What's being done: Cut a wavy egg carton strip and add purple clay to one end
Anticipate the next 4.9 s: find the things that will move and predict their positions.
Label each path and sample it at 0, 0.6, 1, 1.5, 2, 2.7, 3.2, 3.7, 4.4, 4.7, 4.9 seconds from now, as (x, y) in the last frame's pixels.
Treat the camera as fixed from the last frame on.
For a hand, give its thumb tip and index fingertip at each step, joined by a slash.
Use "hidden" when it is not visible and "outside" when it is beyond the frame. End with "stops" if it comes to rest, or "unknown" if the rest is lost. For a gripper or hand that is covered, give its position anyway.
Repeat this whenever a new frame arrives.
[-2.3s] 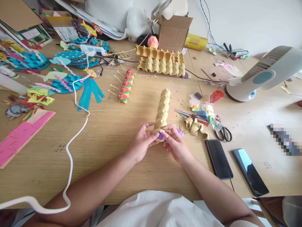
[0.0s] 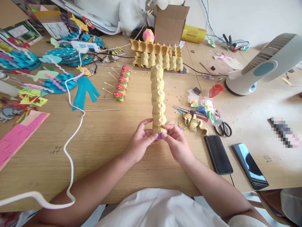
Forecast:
yellow egg carton strip with purple clay tip: (158, 102) (160, 108) (161, 106) (161, 111) (161, 113) (159, 114) (160, 113) (160, 113) (161, 111) (162, 108) (162, 108)

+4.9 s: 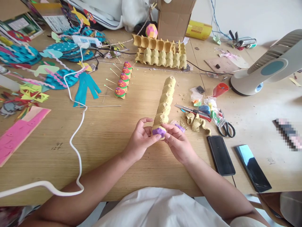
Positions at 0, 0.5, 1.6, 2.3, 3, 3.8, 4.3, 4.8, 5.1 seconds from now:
right hand: (166, 133)/(163, 125) (167, 131)/(166, 126) (163, 135)/(163, 124) (167, 133)/(166, 127) (169, 132)/(167, 128) (172, 129)/(167, 127) (170, 132)/(168, 127) (167, 135)/(165, 125) (166, 135)/(164, 124)

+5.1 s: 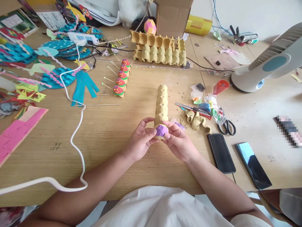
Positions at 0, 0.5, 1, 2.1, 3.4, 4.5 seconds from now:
right hand: (165, 134)/(164, 123) (165, 132)/(165, 123) (165, 133)/(166, 123) (163, 136)/(165, 124) (169, 129)/(165, 122) (168, 130)/(165, 123)

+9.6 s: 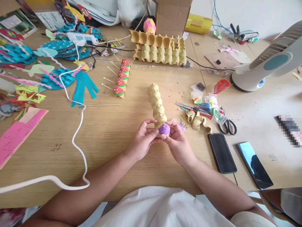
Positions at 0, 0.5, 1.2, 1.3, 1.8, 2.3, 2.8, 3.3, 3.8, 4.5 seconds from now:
right hand: (162, 135)/(167, 124) (166, 131)/(168, 123) (166, 133)/(169, 124) (164, 133)/(169, 124) (163, 136)/(169, 125) (163, 136)/(169, 123) (162, 137)/(168, 123) (164, 136)/(169, 123) (161, 138)/(168, 124) (169, 130)/(168, 123)

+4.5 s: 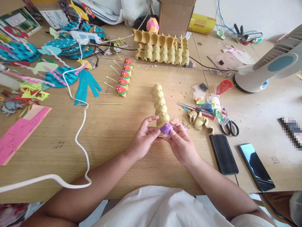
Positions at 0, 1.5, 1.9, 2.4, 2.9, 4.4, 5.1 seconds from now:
yellow egg carton strip with purple clay tip: (161, 109) (163, 111) (166, 107) (166, 106) (165, 105) (168, 103) (164, 103)
left hand: (160, 129)/(157, 119) (156, 127)/(153, 120) (157, 126)/(152, 120) (157, 127)/(151, 120) (155, 124)/(153, 117) stops
right hand: (171, 130)/(170, 123) (161, 136)/(162, 125) (161, 138)/(162, 127) (161, 138)/(162, 127) (163, 137)/(163, 125) (161, 139)/(162, 128) (163, 137)/(163, 125)

